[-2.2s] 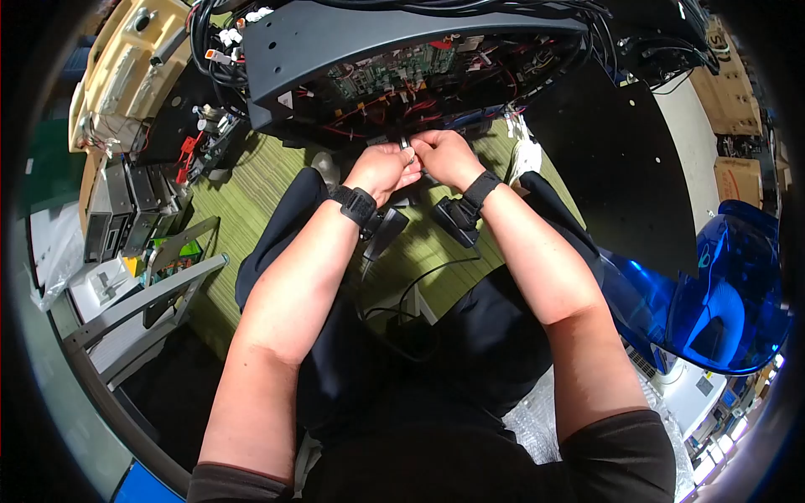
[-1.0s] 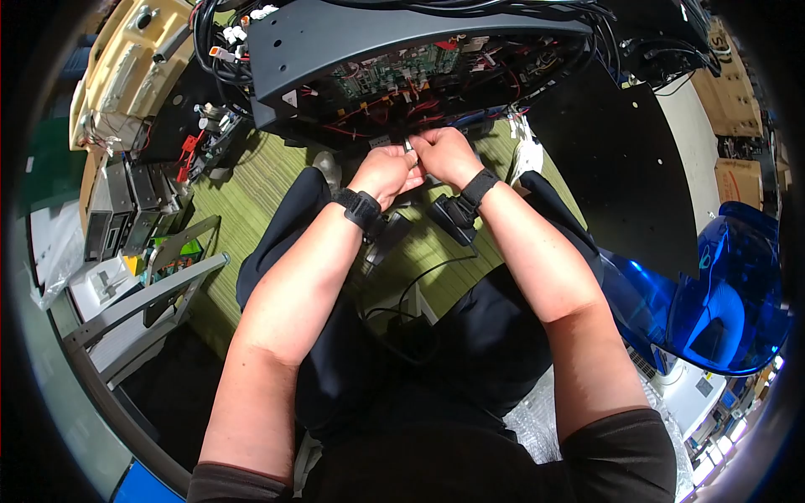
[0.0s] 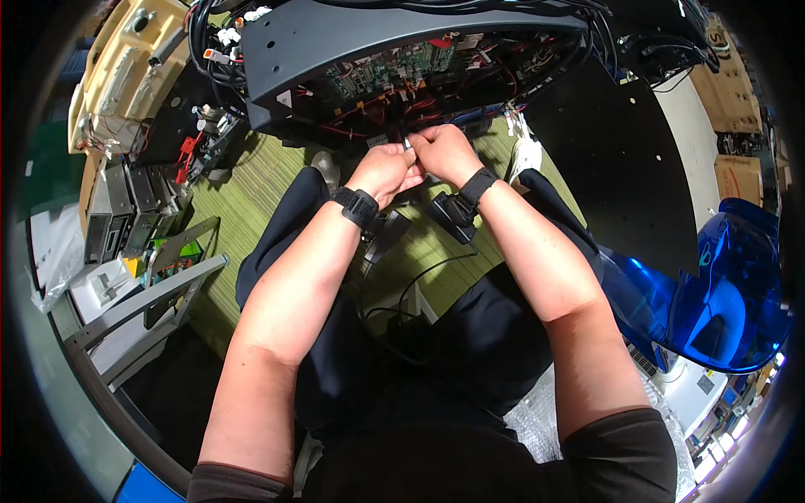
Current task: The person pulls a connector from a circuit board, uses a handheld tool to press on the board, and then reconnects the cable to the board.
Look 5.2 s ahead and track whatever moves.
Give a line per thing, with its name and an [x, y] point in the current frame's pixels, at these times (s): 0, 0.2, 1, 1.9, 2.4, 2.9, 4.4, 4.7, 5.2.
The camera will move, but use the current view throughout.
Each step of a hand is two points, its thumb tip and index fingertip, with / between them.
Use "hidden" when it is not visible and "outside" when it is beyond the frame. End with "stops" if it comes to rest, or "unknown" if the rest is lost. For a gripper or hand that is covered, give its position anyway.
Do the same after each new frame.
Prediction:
black and silver electric screwdriver: [404, 137] [404, 136] [406, 137] [407, 136] [392, 155] [367, 161] [369, 164] [367, 163] [371, 155]
left hand: [415, 149]/[421, 156] [414, 148]/[420, 155] [414, 147]/[420, 153] [417, 147]/[422, 153] [421, 179]/[421, 192] [393, 175]/[390, 182] stops
right hand: [412, 138]/[415, 146] [411, 138]/[415, 146] [412, 134]/[414, 141] [416, 133]/[417, 139] [415, 114]/[417, 109] [384, 110]/[394, 109] [393, 103]/[396, 107] stops

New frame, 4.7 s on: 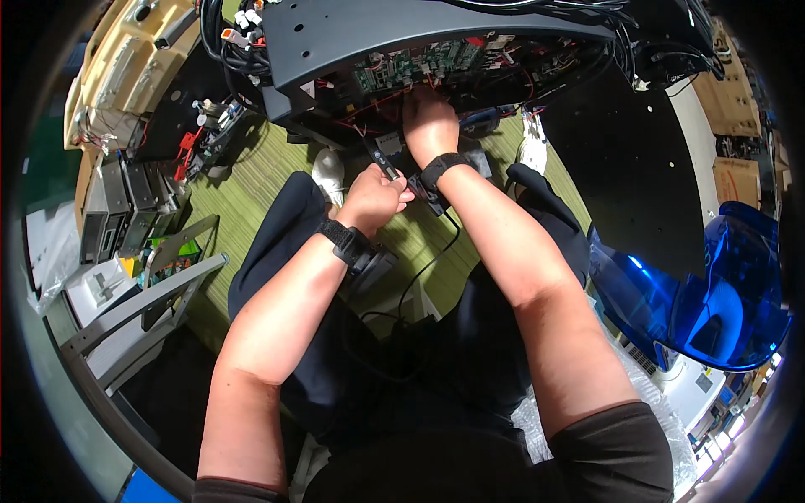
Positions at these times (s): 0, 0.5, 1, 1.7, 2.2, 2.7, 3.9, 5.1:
black and silver electric screwdriver: [382, 161] [386, 153] [383, 150] [382, 144] [398, 145] [409, 141] stops
left hand: [403, 177]/[400, 181] [404, 177]/[401, 180] [399, 177]/[395, 181] [401, 168]/[397, 174] [411, 157]/[414, 163] [419, 154]/[423, 160] [415, 147]/[422, 158] [412, 147]/[422, 151]
right hand: [410, 97]/[413, 102] [406, 101]/[413, 105] [395, 102]/[408, 111] [402, 112]/[416, 122] [415, 122]/[410, 114] [411, 118]/[418, 131] [406, 116]/[413, 125] [421, 141]/[413, 146]

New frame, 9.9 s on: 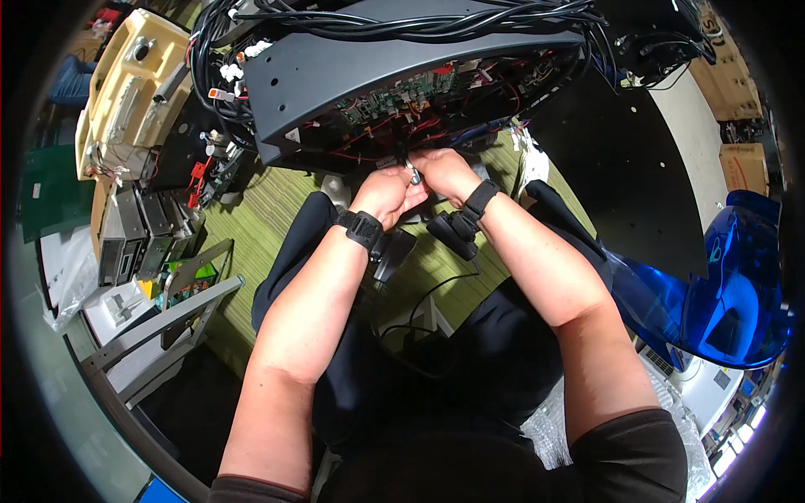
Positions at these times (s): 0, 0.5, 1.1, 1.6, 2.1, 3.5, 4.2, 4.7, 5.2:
black and silver electric screwdriver: [410, 165] [408, 167] [388, 185] [369, 192] [375, 191] [368, 185] stops
left hand: [412, 170]/[420, 173] [413, 174]/[421, 182] [413, 199]/[410, 205] [390, 209]/[391, 211] [396, 211]/[390, 213] [387, 200]/[379, 204] [387, 208]/[383, 210] [381, 209]/[377, 207] [387, 207]/[385, 207]
right hand: [409, 154]/[404, 164] [410, 161]/[406, 173] [396, 146]/[398, 142] [386, 139]/[399, 146] [388, 132]/[400, 138] [384, 133]/[389, 139] [380, 136]/[395, 141] [368, 136]/[381, 137] [377, 140]/[386, 147]

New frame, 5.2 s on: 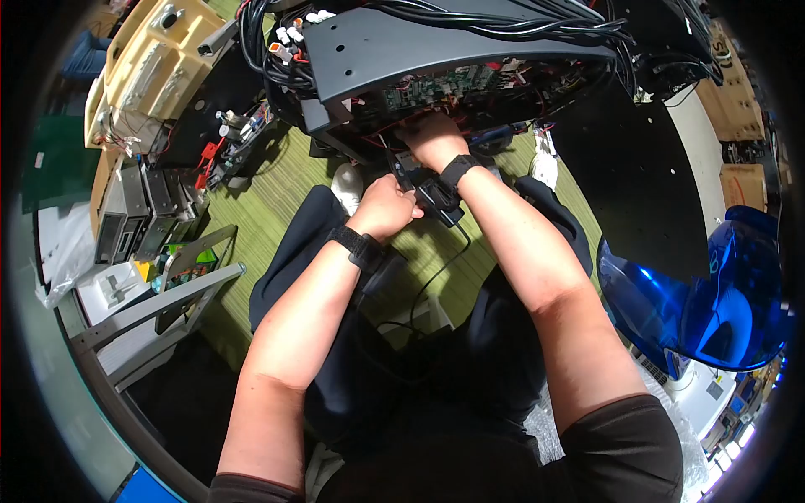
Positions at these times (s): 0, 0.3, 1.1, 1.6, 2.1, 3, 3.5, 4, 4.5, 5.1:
black and silver electric screwdriver: [399, 171] [398, 168] [417, 166] stops
left hand: [414, 196]/[410, 195] [412, 182]/[409, 189] [419, 168]/[425, 174] [415, 167]/[422, 173] [413, 165]/[422, 175] [408, 174]/[417, 176] [409, 173]/[419, 174] [409, 173]/[420, 173] [409, 173]/[418, 175] [416, 177]/[423, 178]
right hand: [405, 131]/[412, 138] [409, 142]/[405, 128] [412, 147]/[415, 141] [408, 145]/[417, 152] [411, 153]/[411, 160] stops

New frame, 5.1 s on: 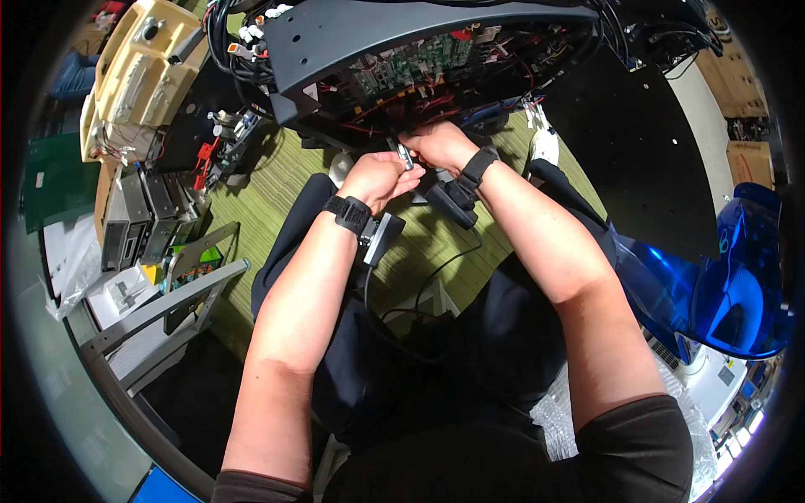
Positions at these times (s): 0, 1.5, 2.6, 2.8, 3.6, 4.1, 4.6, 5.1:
black and silver electric screwdriver: [401, 150] [399, 148] [401, 152] [402, 151] [394, 167] [373, 175] stops
left hand: [404, 161]/[412, 161] [401, 156]/[407, 156] [402, 148]/[410, 155] [405, 148]/[411, 154] [411, 194]/[405, 195] [386, 199]/[386, 193] [388, 197]/[389, 188] [385, 193]/[387, 184]
right hand: [399, 137]/[402, 147] [397, 134]/[400, 141] [399, 137]/[402, 138] [399, 136]/[401, 136] [399, 113]/[402, 124] [383, 114]/[389, 116] [386, 112]/[392, 124] [389, 116]/[388, 129]

